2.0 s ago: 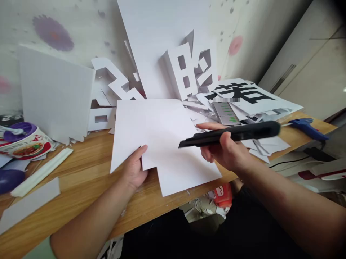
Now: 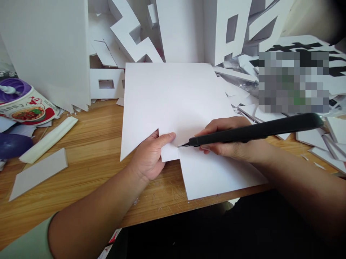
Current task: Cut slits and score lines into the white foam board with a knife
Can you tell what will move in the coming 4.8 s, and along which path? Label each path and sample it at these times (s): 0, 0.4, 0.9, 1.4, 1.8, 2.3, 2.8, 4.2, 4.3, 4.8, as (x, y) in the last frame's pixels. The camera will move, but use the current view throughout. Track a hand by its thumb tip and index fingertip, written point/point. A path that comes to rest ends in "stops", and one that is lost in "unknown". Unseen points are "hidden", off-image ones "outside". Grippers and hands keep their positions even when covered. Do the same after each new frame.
black utility knife: (251, 132) (250, 132) (252, 133) (253, 134) (256, 134) (263, 134) (274, 133) (294, 131) (295, 131) (298, 129)
left hand: (178, 134)/(177, 127) (179, 134)/(180, 127) (179, 134)/(181, 126) (179, 134)/(182, 125) (179, 135)/(182, 123) (179, 135)/(182, 123) (178, 135)/(178, 121) stops
right hand: (203, 149)/(197, 142) (205, 148)/(200, 142) (207, 149)/(202, 144) (211, 150)/(207, 144) (214, 150)/(209, 143) (220, 149)/(215, 144) (233, 148)/(225, 142) (248, 145)/(244, 141) (250, 145)/(246, 142) (250, 143)/(249, 141)

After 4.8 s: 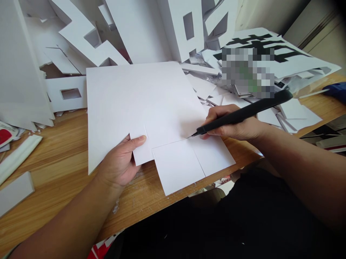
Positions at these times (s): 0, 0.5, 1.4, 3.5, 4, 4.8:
large white foam board: (147, 117) (148, 121) (86, 89) (118, 103) (133, 68) (160, 81)
black utility knife: (242, 114) (252, 110) (239, 197) hidden hidden (302, 73)
left hand: (149, 137)/(148, 124) (146, 136)/(147, 125) (126, 138)/(133, 128) (107, 133)/(120, 119) (104, 169)/(137, 136) (143, 182)/(157, 151)
right hand: (209, 134)/(210, 131) (214, 129)/(211, 123) (176, 174)/(175, 152) unknown

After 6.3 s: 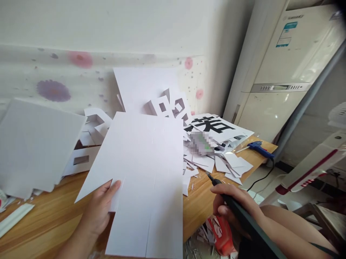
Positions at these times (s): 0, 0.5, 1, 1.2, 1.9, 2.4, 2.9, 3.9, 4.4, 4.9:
large white foam board: (146, 173) (143, 182) (141, 193) (145, 204) (153, 198) (154, 194) (156, 195) (158, 197) stops
black utility knife: (243, 216) (219, 203) (199, 192) (186, 191) (154, 222) (150, 228) (144, 242) (147, 252) (151, 255) outside

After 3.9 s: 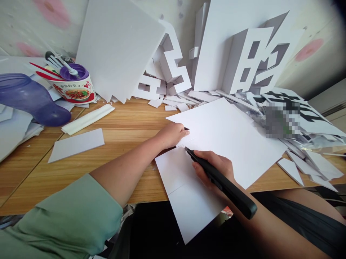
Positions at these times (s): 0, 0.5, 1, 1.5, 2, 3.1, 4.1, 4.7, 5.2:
large white foam board: (215, 147) (216, 147) (216, 148) (216, 149) (216, 150) (218, 147) (225, 116) (186, 155) (179, 152)
black utility knife: (222, 183) (225, 186) (231, 196) (238, 205) (246, 217) (251, 222) hidden (260, 179) (247, 188)
left hand: (189, 132)/(182, 137) (189, 132)/(182, 137) (189, 132)/(182, 137) (189, 132)/(182, 137) (189, 132)/(182, 137) (195, 138)/(191, 139) (199, 120)/(190, 113) (191, 181)/(171, 163) (187, 192)/(174, 184)
right hand: (197, 163)/(195, 157) (199, 167)/(197, 161) (202, 173)/(200, 166) (207, 179)/(204, 172) (209, 190)/(207, 177) (220, 197)/(216, 186) unknown

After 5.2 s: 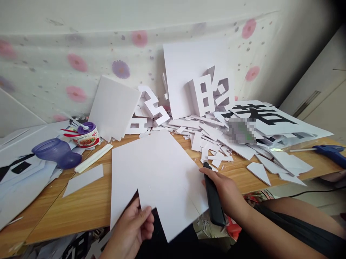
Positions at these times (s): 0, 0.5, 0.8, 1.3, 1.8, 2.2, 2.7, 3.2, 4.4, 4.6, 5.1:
large white foam board: (154, 173) (160, 166) (154, 164) (153, 166) (154, 165) (153, 164) (153, 163) (157, 168) (152, 162) (153, 161) (153, 158)
black utility knife: (213, 196) (248, 177) (220, 196) (211, 198) (206, 197) (203, 209) (222, 237) (192, 249) (251, 124) (230, 151) (202, 157)
small rectangular foam offcut: hidden hidden hidden hidden hidden hidden hidden (185, 210) (211, 129) (209, 131) (209, 131)
left hand: (156, 203)/(153, 201) (158, 203)/(162, 202) (178, 185)/(186, 170) (177, 194)/(186, 170) (176, 196)/(186, 170) unknown
right hand: (206, 181)/(199, 171) (222, 167)/(213, 159) (190, 183)/(191, 176) (188, 187)/(187, 180) (184, 185)/(180, 180) (186, 193)/(182, 184) (205, 222)/(195, 211) (193, 219)/(184, 214) (239, 122)/(238, 128) (221, 146)/(213, 149) (194, 164)/(192, 162)

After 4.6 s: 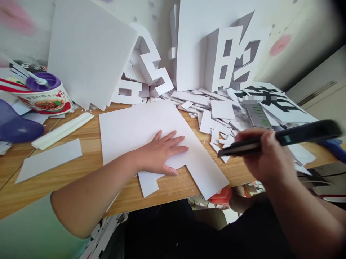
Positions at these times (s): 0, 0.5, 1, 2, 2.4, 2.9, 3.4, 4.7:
large white foam board: (151, 140) (152, 137) (153, 137) (155, 135) stops
black utility knife: (281, 138) (227, 141) (223, 145) (225, 148) (226, 148) (226, 147) (228, 145) (242, 138)
left hand: (178, 175)/(187, 149) (177, 176)/(191, 159) (175, 177)/(189, 164) stops
right hand: (267, 130)/(245, 133) (216, 149)/(207, 147) (204, 162)/(200, 155) (207, 166)/(201, 160) (208, 166)/(202, 159) (210, 165)/(203, 158) (212, 162)/(206, 156) (228, 153)/(221, 148)

